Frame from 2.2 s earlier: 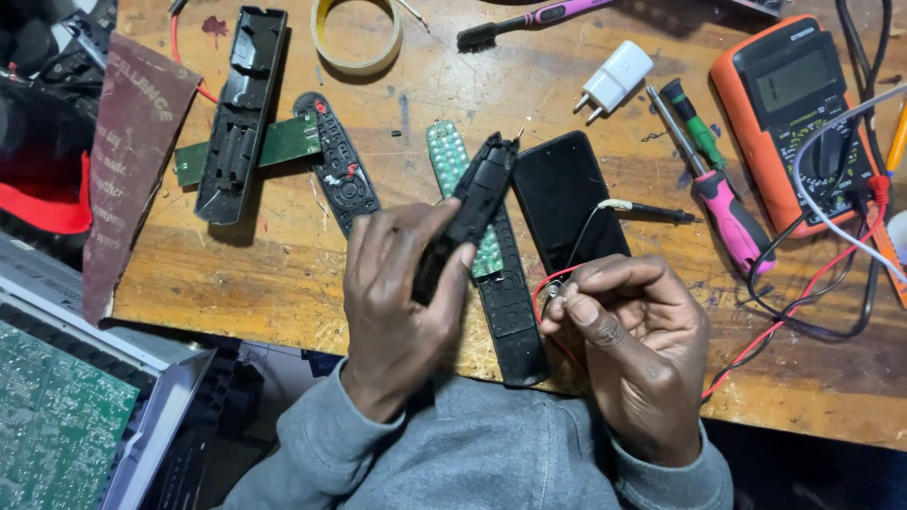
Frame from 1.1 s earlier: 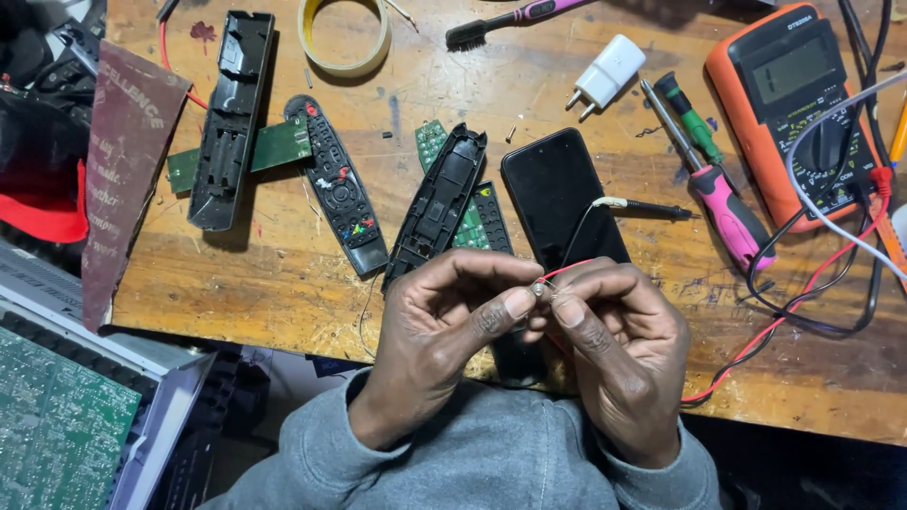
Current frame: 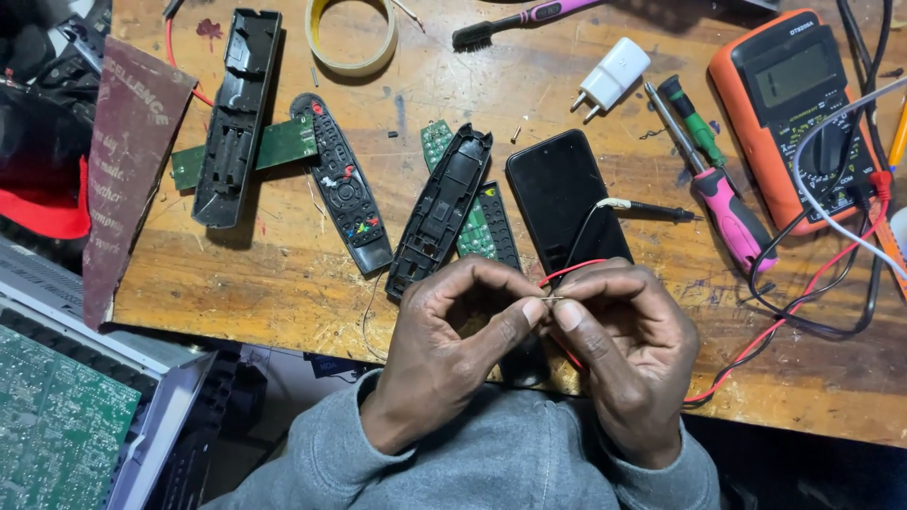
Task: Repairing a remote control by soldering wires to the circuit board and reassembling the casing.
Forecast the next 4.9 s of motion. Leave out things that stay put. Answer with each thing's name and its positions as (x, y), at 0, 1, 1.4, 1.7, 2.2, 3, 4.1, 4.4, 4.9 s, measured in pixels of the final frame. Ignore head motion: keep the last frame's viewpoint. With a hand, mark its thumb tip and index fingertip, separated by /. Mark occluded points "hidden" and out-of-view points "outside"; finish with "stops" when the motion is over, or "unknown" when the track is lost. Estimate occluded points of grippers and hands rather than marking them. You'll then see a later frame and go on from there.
small metal battery spring contact: (548, 300) (550, 300) (551, 301) (556, 307) (562, 316) (554, 305) (542, 300) (547, 309) (554, 312)
left hand: (540, 307)/(536, 302) (546, 305)/(532, 313) (544, 306)/(532, 312) (548, 306)/(553, 299) (546, 311)/(557, 301) (549, 302)/(554, 294) (535, 297)/(541, 291) (538, 309)/(545, 299) (542, 311)/(547, 308)
right hand: (567, 305)/(568, 298) (568, 309)/(565, 304) (571, 302)/(561, 307) (571, 302)/(567, 320) (574, 305)/(570, 319) (567, 297)/(560, 312) (540, 309)/(560, 298) (549, 317)/(568, 305) (565, 314)/(569, 305)

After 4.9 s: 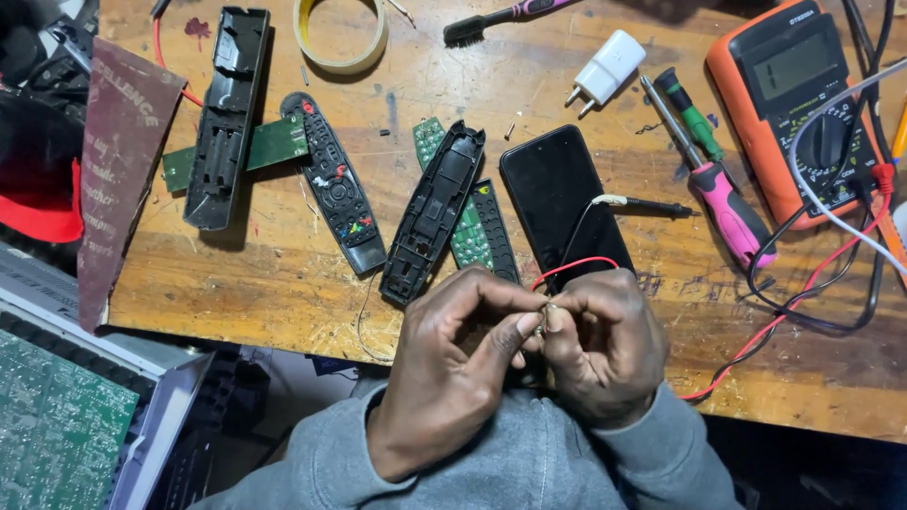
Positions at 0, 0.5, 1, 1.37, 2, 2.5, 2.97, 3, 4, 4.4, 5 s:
small metal battery spring contact: (548, 315) (557, 304) (539, 295) (532, 283) (524, 290) (529, 293) (542, 290) (542, 290) (559, 303) (562, 292) (556, 291)
left hand: (535, 314)/(540, 310) (532, 309)/(549, 306) (537, 301)/(536, 286) (526, 288)/(521, 284) (517, 277)/(514, 280) (517, 284)/(524, 288) (526, 295)/(537, 287) (526, 294)/(537, 286) (536, 302)/(533, 288) (551, 311)/(550, 304) (541, 305)/(534, 307)
right hand: (560, 316)/(564, 306) (569, 308)/(562, 310) (556, 293)/(551, 298) (548, 293)/(548, 290) (528, 304)/(532, 299) (536, 321)/(537, 308) (544, 326)/(557, 314) (544, 325)/(558, 314) (587, 304)/(597, 296) (577, 294)/(583, 289) (560, 301)/(571, 288)

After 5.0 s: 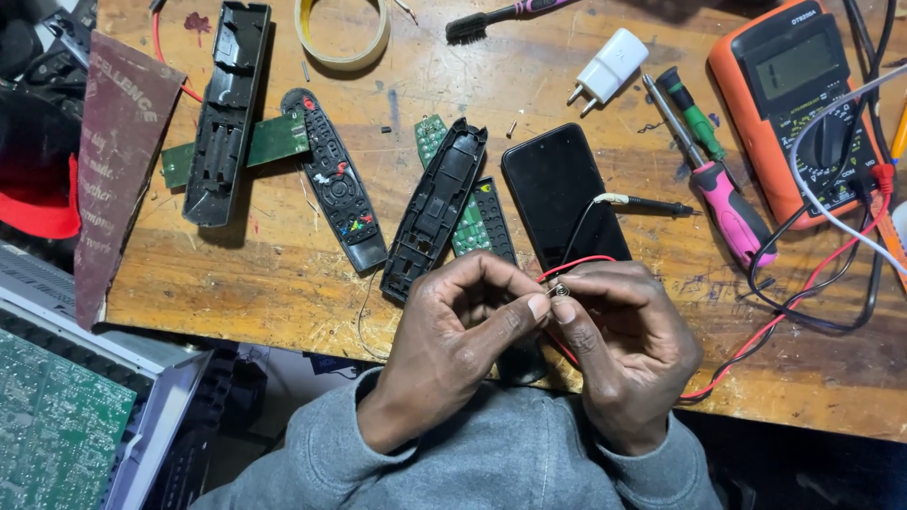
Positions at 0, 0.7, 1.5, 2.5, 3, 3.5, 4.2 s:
small metal battery spring contact: (557, 289) (559, 298) (560, 300) (566, 305) (576, 307) (563, 293) (545, 286)
left hand: (542, 303)/(534, 305) (553, 306)/(542, 311) (553, 309)/(545, 316) (554, 315)/(547, 320) (564, 316)/(565, 307) (540, 314)/(557, 293) (530, 296)/(540, 283)
right hand: (561, 299)/(572, 286) (570, 289)/(585, 296) (565, 304)/(585, 302) (575, 310)/(589, 300) (590, 302)/(593, 305) (586, 299)/(567, 302) (566, 289)/(555, 288)

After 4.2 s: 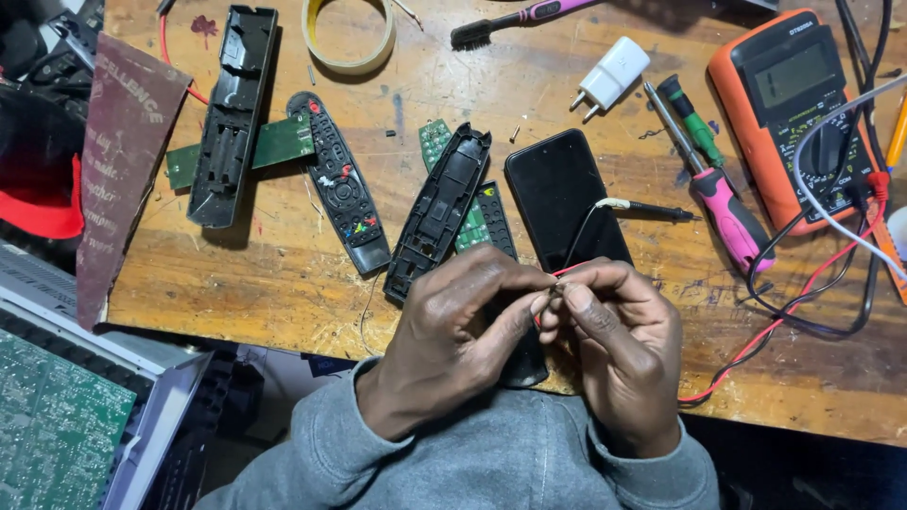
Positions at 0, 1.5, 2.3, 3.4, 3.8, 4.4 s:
black remote back casing with tapered end: (438, 211) (479, 210) (525, 227) (419, 229) (415, 229) (480, 236)
small metal battery spring contact: (556, 288) (548, 284) (559, 282) (502, 273) (508, 271) (488, 276)
left hand: (542, 297)/(552, 284) (439, 235)/(482, 203) (484, 257)/(515, 235) (432, 246)/(442, 234) (418, 239)/(435, 247) (447, 248)/(501, 247)
right hand: (576, 291)/(564, 290) (569, 293)/(562, 290) (580, 289)/(583, 290) (514, 275)/(508, 275) (526, 274)/(518, 274) (514, 277)/(515, 280)

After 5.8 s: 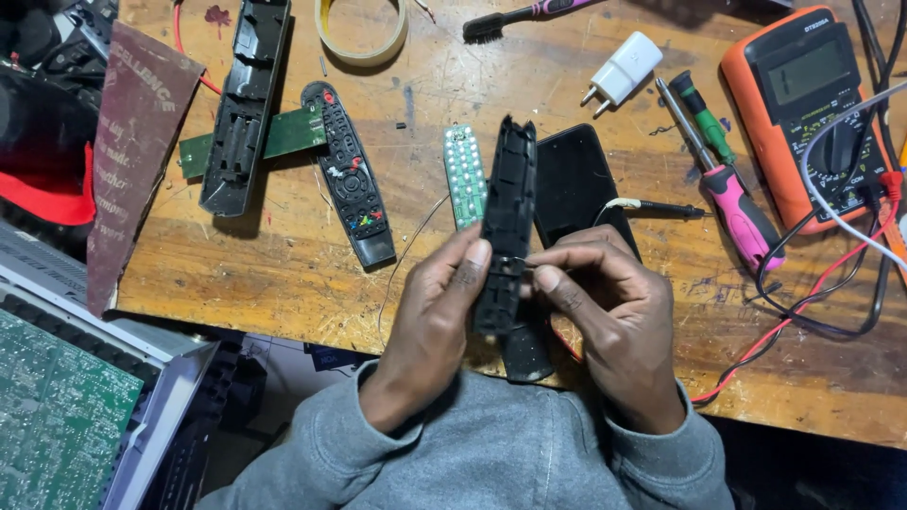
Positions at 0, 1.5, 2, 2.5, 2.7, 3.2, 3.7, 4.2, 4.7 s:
black remote back casing with tapered end: (505, 225) (516, 201) stops
small metal battery spring contact: (516, 265) (542, 275) (544, 275) (535, 274) (546, 275) (561, 294) (569, 284) (565, 290) (545, 370)
left hand: (484, 248)/(523, 223) (529, 275)/(529, 280) (533, 275)/(534, 277) (522, 269)/(514, 273) (532, 274)/(530, 273) (550, 294)/(548, 289) (537, 308)/(564, 290) (547, 290)/(553, 289) (543, 357)/(538, 351)
right hand: (542, 272)/(535, 264) (565, 275)/(556, 286) (572, 275)/(557, 287) (556, 293)/(554, 289) (569, 289)/(566, 287) (568, 294)/(577, 299) (567, 278)/(587, 307) (573, 301)/(579, 298) (555, 381)/(555, 373)

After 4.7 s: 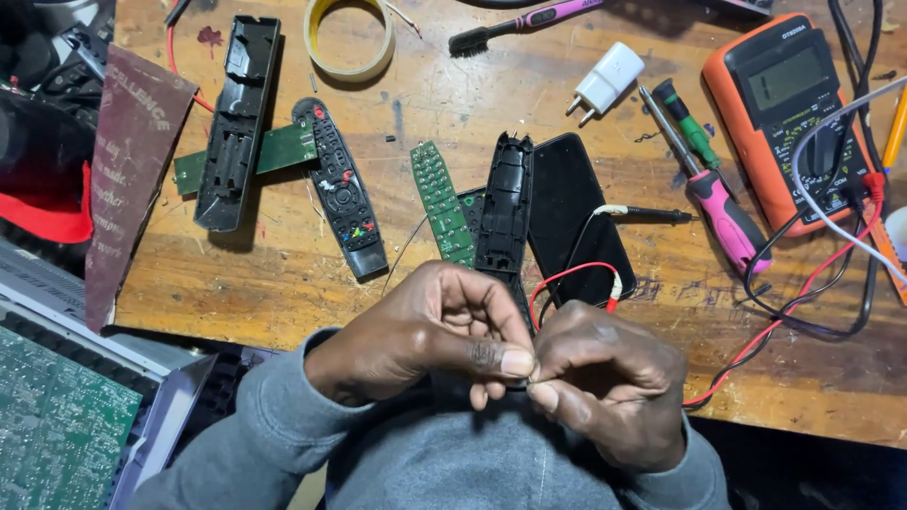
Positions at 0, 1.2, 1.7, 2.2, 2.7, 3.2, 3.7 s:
small metal battery spring contact: (529, 378) (540, 364) (534, 338) (529, 314) (544, 304) (585, 246) (584, 260)
left hand: (525, 366)/(522, 359) (529, 359)/(529, 354) (537, 334)/(548, 325) (522, 318)/(513, 318) (537, 288)/(537, 293) (576, 261)/(576, 247) (577, 250)/(570, 256)
right hand: (538, 389)/(539, 380) (551, 375)/(549, 367) (561, 291)/(566, 306) (541, 318)/(546, 312) (558, 300)/(565, 303) (590, 241)/(602, 253) (600, 262)/(599, 262)

